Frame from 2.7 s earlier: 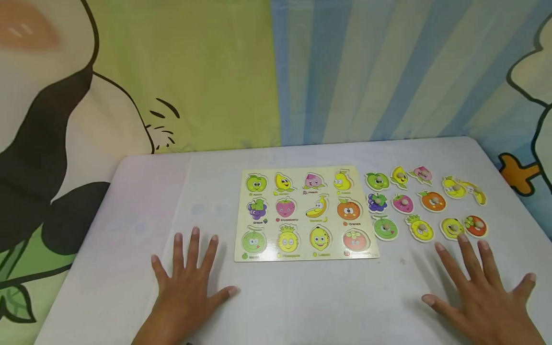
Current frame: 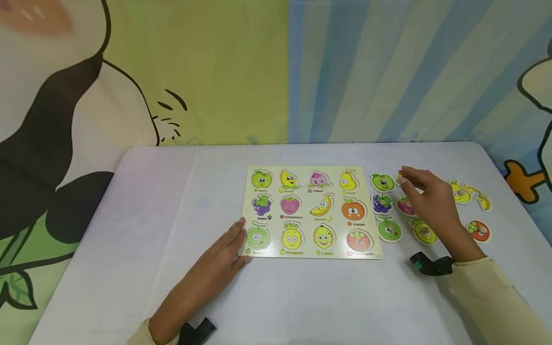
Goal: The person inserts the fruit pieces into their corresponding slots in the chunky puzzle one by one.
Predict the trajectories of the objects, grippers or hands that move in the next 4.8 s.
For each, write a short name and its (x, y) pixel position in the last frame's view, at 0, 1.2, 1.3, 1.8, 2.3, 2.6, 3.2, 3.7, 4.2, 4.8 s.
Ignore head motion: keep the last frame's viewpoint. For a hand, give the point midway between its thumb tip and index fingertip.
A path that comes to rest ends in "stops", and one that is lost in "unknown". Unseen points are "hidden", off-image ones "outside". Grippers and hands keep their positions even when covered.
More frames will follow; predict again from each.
green apple puzzle piece: (383, 182) (379, 182) (380, 182) (380, 181) (380, 179) (378, 175) (352, 166) (317, 164) (288, 176) (260, 179)
right hand: (400, 174) (382, 179) (382, 179) (380, 181) (382, 179) (379, 175) (353, 167) (317, 165) (287, 174) (260, 175)

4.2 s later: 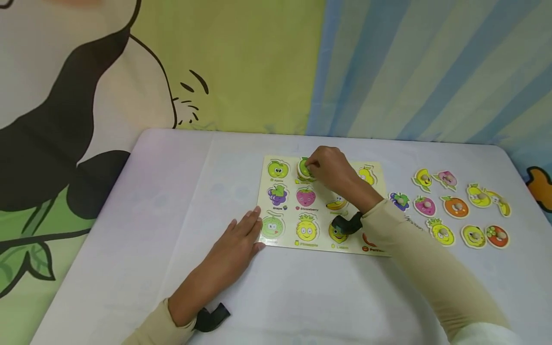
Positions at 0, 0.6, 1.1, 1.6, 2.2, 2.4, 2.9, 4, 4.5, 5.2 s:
green apple puzzle piece: (306, 169) (278, 169) (277, 168) (276, 169) (275, 169) (275, 169) (275, 169) (279, 168) stops
right hand: (306, 166) (278, 166) (275, 163) (272, 165) (273, 166) (273, 167) (273, 166) (292, 162) (313, 158) (372, 157)

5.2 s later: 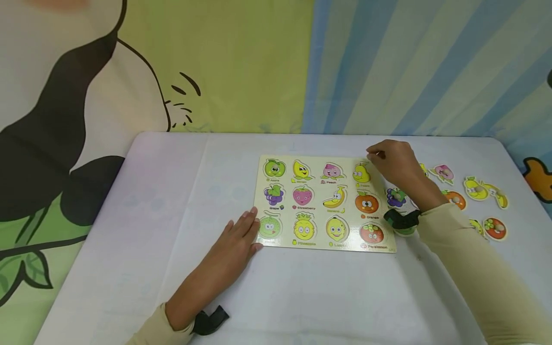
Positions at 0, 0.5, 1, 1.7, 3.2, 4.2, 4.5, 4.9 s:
yellow mango puzzle piece: (423, 169) (423, 169) (423, 169) (417, 173) (378, 159) (330, 164) (318, 165) (305, 167)
right hand: (367, 154) (404, 160) (423, 169) (417, 173) (376, 160) (329, 163) (316, 166) (303, 168)

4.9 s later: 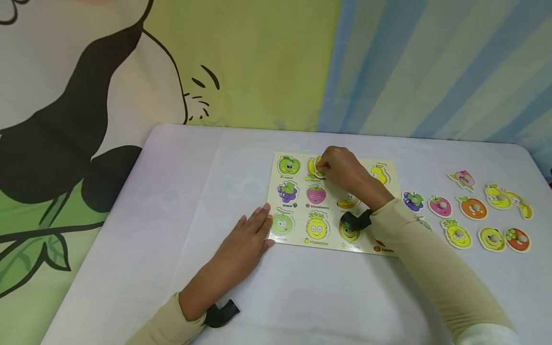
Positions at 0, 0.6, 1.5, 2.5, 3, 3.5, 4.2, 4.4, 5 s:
right hand: (318, 167) (309, 168) (309, 168) (312, 165) (323, 161) (345, 157) (379, 157) (393, 156) (430, 155)

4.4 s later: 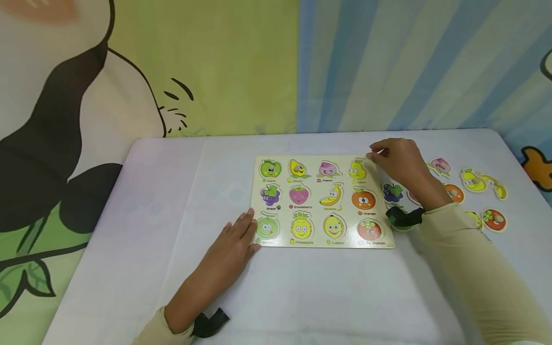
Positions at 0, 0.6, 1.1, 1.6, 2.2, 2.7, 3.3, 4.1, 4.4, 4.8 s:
pink peach puzzle piece: (441, 167) (441, 167) (441, 167) (441, 167) (439, 165) (443, 158) (402, 149) (357, 152) (341, 155) (331, 161)
right hand: (369, 151) (405, 147) (430, 150) (440, 155) (439, 167) (442, 160) (400, 149) (356, 153) (341, 156) (330, 162)

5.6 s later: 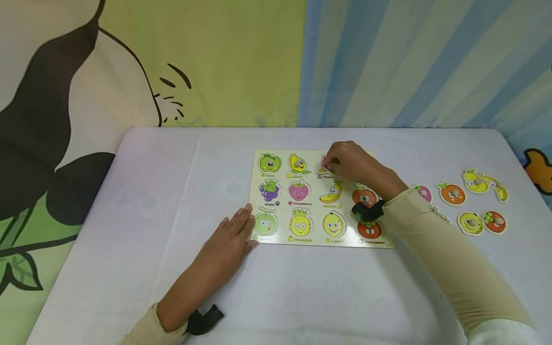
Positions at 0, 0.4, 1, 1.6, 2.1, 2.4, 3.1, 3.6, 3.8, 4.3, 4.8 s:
yellow pear puzzle piece: (474, 182) (474, 182) (474, 182) (474, 182) (474, 182) (474, 182) (474, 182) (474, 182) (474, 182) (472, 180) (458, 171)
right hand: (325, 165) (325, 166) (325, 166) (347, 156) (389, 151) (425, 153) (470, 168) (483, 179) (479, 181) (474, 185) (457, 175)

